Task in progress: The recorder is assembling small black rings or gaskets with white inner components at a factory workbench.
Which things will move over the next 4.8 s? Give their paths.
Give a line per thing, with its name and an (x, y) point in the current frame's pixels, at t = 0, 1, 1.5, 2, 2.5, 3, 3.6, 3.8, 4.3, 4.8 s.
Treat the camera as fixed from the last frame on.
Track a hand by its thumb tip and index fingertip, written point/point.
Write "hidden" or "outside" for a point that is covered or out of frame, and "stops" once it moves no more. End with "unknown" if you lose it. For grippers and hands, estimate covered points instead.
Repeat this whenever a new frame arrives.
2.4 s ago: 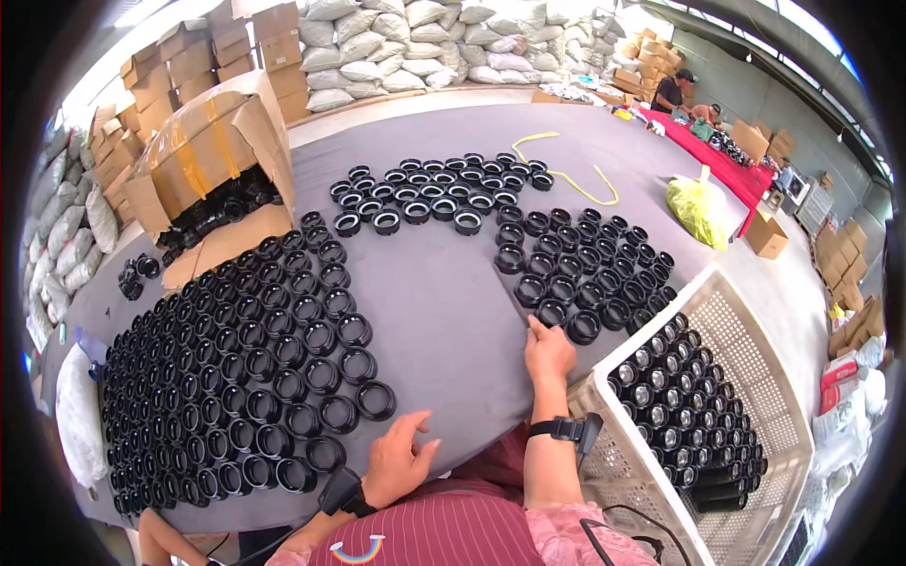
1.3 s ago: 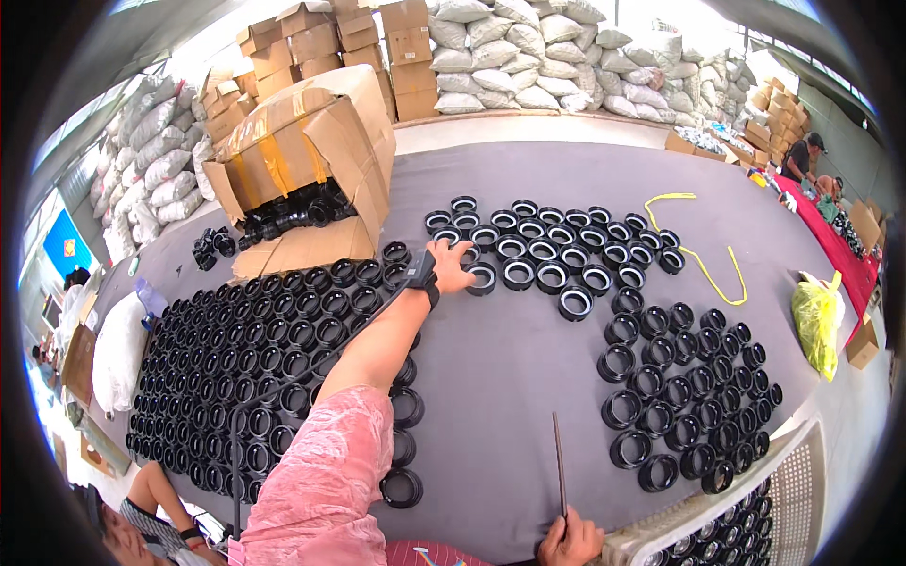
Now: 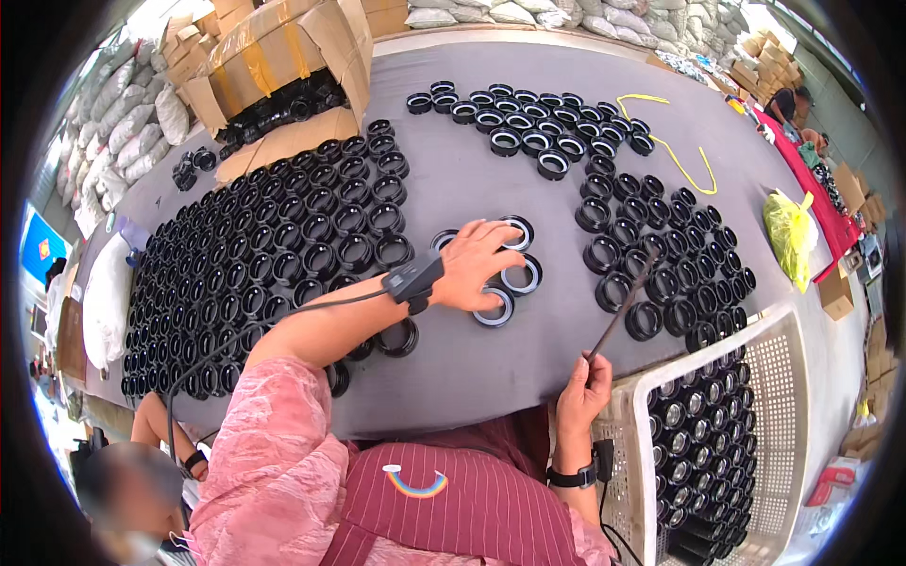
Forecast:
thin dark metal rod: (621, 308) (585, 411) (578, 395) (559, 417) (592, 365) (520, 404) (522, 386) (523, 380) (525, 363) (567, 369)
black ring with white insert: (493, 306) (459, 409) (460, 406) (463, 404) (482, 373) (495, 354) hidden hidden hidden hidden
black ring with white insert: (520, 273) (520, 276) (520, 276) (520, 276) (520, 276) (520, 276) (538, 292) (500, 370) (474, 399) (483, 408)
left hand: (498, 302)/(518, 263) (460, 434)/(461, 415) (460, 432)/(460, 419) (460, 431)/(460, 419) (480, 354)/(470, 362) (457, 376)/(453, 346) (540, 307)/(527, 285) (502, 393)/(499, 373) (484, 433)/(472, 391) (492, 424)/(480, 389)
right hand: (578, 361)/(581, 357) (494, 413)/(495, 414) (489, 414)/(492, 418) (477, 404)/(478, 407) (549, 423)/(543, 426) (529, 446)/(535, 451) (585, 404)/(573, 401) (599, 377)/(586, 363) (540, 357)/(549, 360) (565, 363)/(565, 359)

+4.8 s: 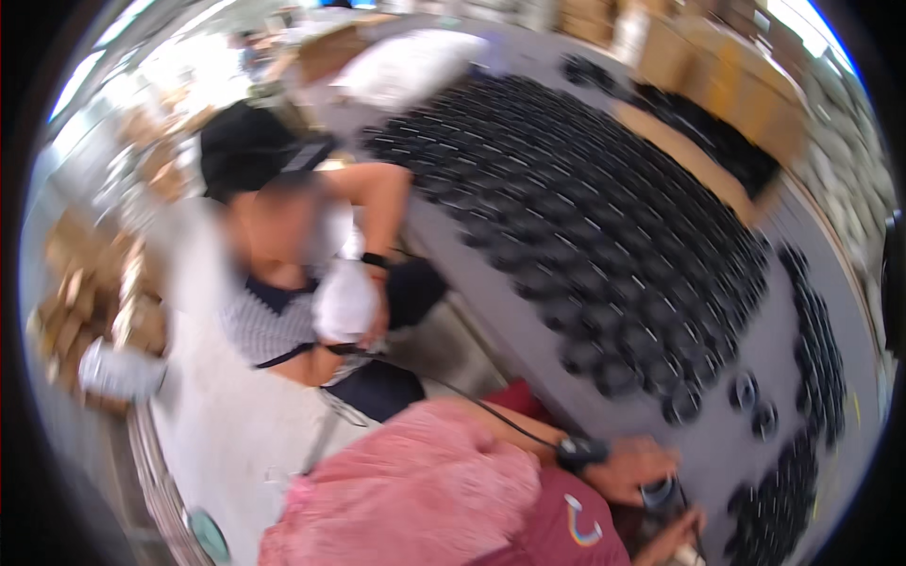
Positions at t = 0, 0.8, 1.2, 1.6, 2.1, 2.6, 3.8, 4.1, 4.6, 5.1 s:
thin dark metal rod: (689, 512) (700, 533) (684, 538) (723, 560) (644, 499) (693, 505) (687, 547) (697, 548) outside (687, 532)
black ring with white insert: (657, 491) (655, 471) (653, 470) (667, 488) (709, 467) (736, 465) stops
black ring with white insert: (764, 420) (764, 420) (764, 420) (764, 420) (764, 420) (757, 400) (661, 481) (661, 482) (673, 481) (710, 451)
left hand: (640, 505)/(666, 478) (623, 481)/(636, 469) (623, 477)/(634, 468) (651, 480)/(652, 472) (720, 428)/(728, 412) (739, 410)/(763, 380) (634, 480)/(649, 476) (636, 480)/(650, 476) (655, 480)/(663, 473) (682, 492)/(724, 468)
right hand: (695, 508)/(695, 505) (657, 491)/(656, 496) (667, 477)/(668, 482) (698, 524)/(692, 519) (620, 540)/(622, 541) (674, 524)/(664, 530) (658, 498)/(658, 501) (680, 497)/(680, 501) (693, 522)/(686, 518) (636, 536)/(637, 531)

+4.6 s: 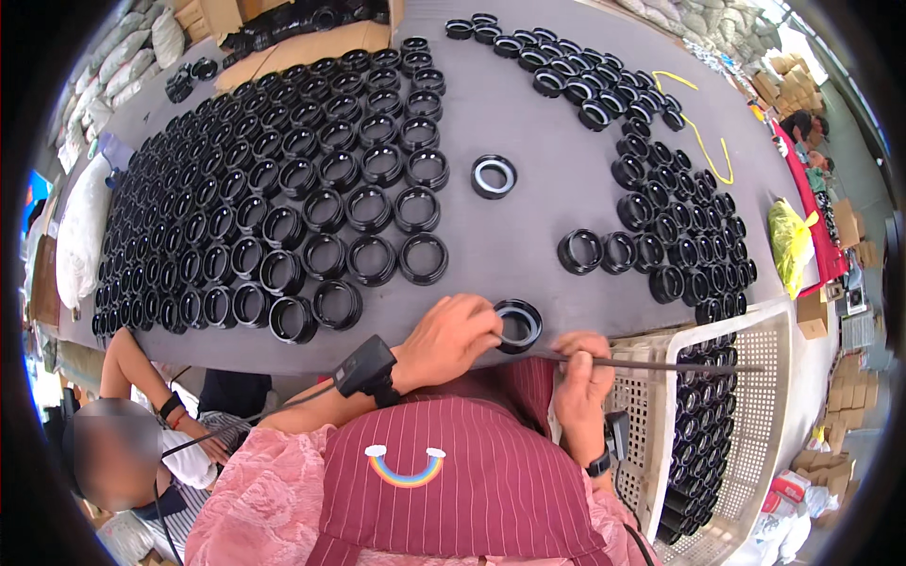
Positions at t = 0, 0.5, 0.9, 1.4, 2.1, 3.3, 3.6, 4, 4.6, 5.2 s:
thin dark metal rod: (658, 365) (601, 337) (607, 346) (601, 357) (605, 347) (628, 344) (603, 376) (604, 358) (583, 368) (607, 340)
black ring with white insert: (515, 325) (537, 260) (589, 166) (597, 167) stops
black ring with white insert: (493, 175) (493, 175) (493, 175) (492, 188) (489, 342) (493, 338) (495, 339) (495, 337) (498, 336) (508, 339)
left hand: (494, 342)/(495, 329) (549, 315)/(567, 262) (629, 263)/(648, 215) (505, 219)/(502, 176) (472, 369)/(476, 357) (474, 359)/(479, 345) (473, 358)/(481, 344) (474, 357)/(480, 344) (485, 366)/(482, 342) (503, 368)/(498, 345)
right hand: (574, 348)/(565, 349) (553, 383)/(549, 378) (559, 389)/(554, 385) (561, 376)/(552, 372) (515, 354)/(513, 356) (535, 346)/(538, 351) (523, 333)/(527, 336) (525, 343)/(524, 346) (501, 347)/(503, 344) (543, 333)/(548, 334)

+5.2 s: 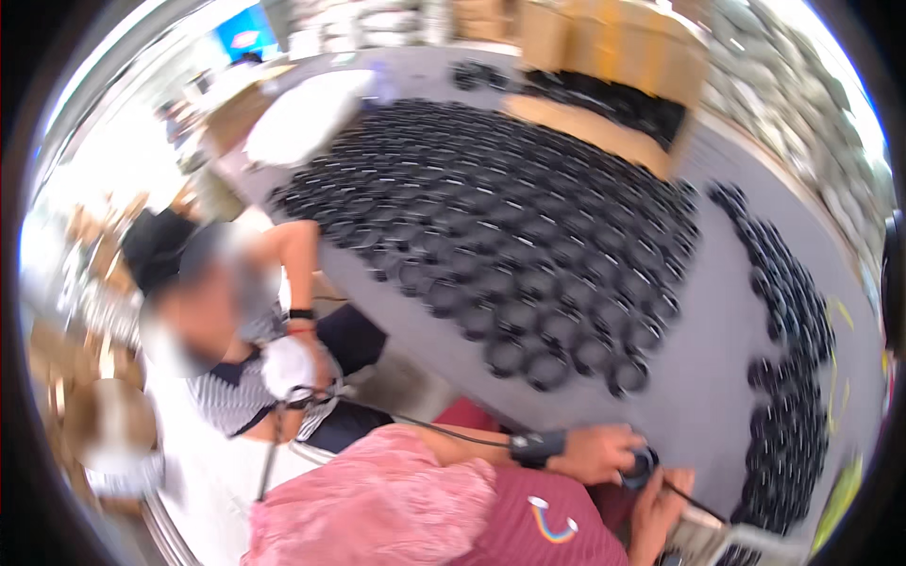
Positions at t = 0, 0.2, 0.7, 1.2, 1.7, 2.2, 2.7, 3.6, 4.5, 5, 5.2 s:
thin dark metal rod: (694, 502) (711, 470) (683, 486) (666, 550) (665, 562) (681, 535) (668, 521) (679, 524) (686, 521) (708, 500) (713, 479)
black ring with white insert: (638, 466) (638, 462) (638, 461) (675, 455) (730, 427) (765, 405) stops
black ring with white insert: hidden hidden hidden hidden hidden hidden (784, 315) (735, 348) (706, 359) (702, 406) (671, 437)
black ring with white insert: hidden hidden hidden (775, 322) (775, 322) (775, 322) (765, 323) (718, 339) (698, 334) stops
black ring with white insert: hidden hidden hidden hidden hidden hidden hidden (753, 316) (736, 333) stops
left hand: (610, 485)/(620, 466) (619, 479)/(628, 461) (623, 476)/(656, 432) (652, 470)/(680, 431) (712, 444)/(756, 389) (753, 427)/(780, 377) (770, 316)/(790, 311) (718, 329)/(731, 343) (693, 336)/(705, 357) (683, 416)/(705, 406) (652, 451)/(676, 435)
right hand: (656, 475)/(659, 477) (655, 469)/(663, 468) (663, 457)/(660, 457) (656, 512)/(652, 508) (648, 528)/(642, 526) (669, 494)/(666, 494) (661, 485)/(663, 483) (670, 478)/(670, 479) (675, 477)/(673, 477) (698, 477)/(694, 476) (712, 465)/(707, 462)

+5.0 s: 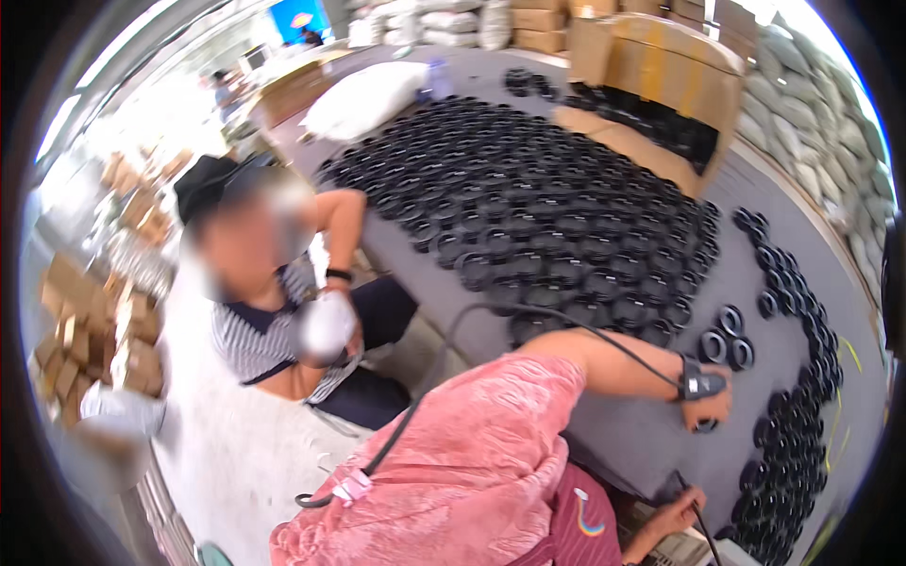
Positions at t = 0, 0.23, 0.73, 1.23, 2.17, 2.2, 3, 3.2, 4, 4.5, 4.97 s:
thin dark metal rod: (699, 516) (707, 496) (704, 478) (698, 516) (696, 522) (693, 524) hidden hidden (670, 547) (661, 544) (656, 552)
black ring with white insert: (705, 419) (673, 444) (668, 447) (639, 452) (641, 457) (641, 458) (664, 461) (666, 449) (672, 447) (731, 434) (750, 437)
left hand: (686, 426)/(708, 419) (651, 456)/(676, 442) (643, 476)/(681, 433) (624, 471)/(662, 431) (619, 464)/(631, 453) (619, 464)/(630, 453) (641, 472)/(665, 440) (648, 468)/(670, 430) (681, 439)/(679, 428) (706, 425)/(707, 404) (695, 373)/(713, 333)
right hand: (693, 491)/(688, 490) (708, 481)/(703, 478) (708, 474)/(702, 478) (690, 486)/(687, 486) (653, 475)/(655, 477) (655, 476)/(657, 478) (667, 472)/(666, 476) (669, 451)/(670, 455) (654, 515)/(644, 515) (635, 512)/(625, 514) (632, 521)/(623, 523)

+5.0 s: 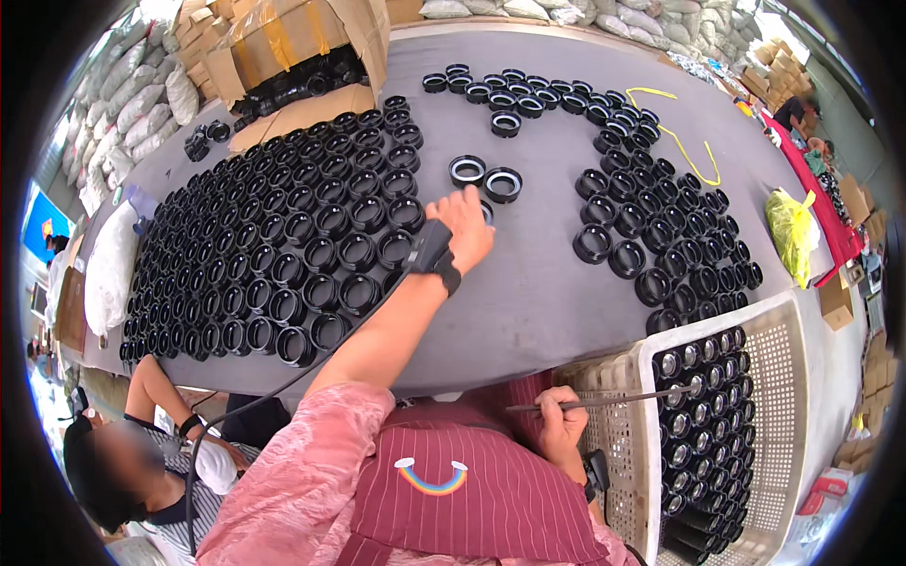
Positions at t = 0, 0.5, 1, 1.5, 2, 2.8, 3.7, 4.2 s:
thin dark metal rod: (600, 402) (581, 374) (597, 361) (570, 378) (600, 375) (565, 398) (618, 382) (628, 394)
black ring with white insert: (480, 215) (486, 354) (488, 356) (490, 357) (489, 355) (487, 357) (567, 302) (586, 278)
left hand: (489, 238)/(475, 194) (470, 388)/(477, 359) (471, 381)/(476, 368) (470, 383)/(477, 368) (474, 381)/(476, 364) (485, 387)/(486, 331) (567, 324)/(570, 290) (515, 204)/(516, 170)
right hand: (547, 398)/(541, 406) (519, 367)/(511, 368) (517, 364)/(517, 368) (508, 357)/(506, 354) (521, 354)/(521, 354) (496, 364)/(495, 361) (554, 392)/(541, 395) (556, 402)/(547, 404)

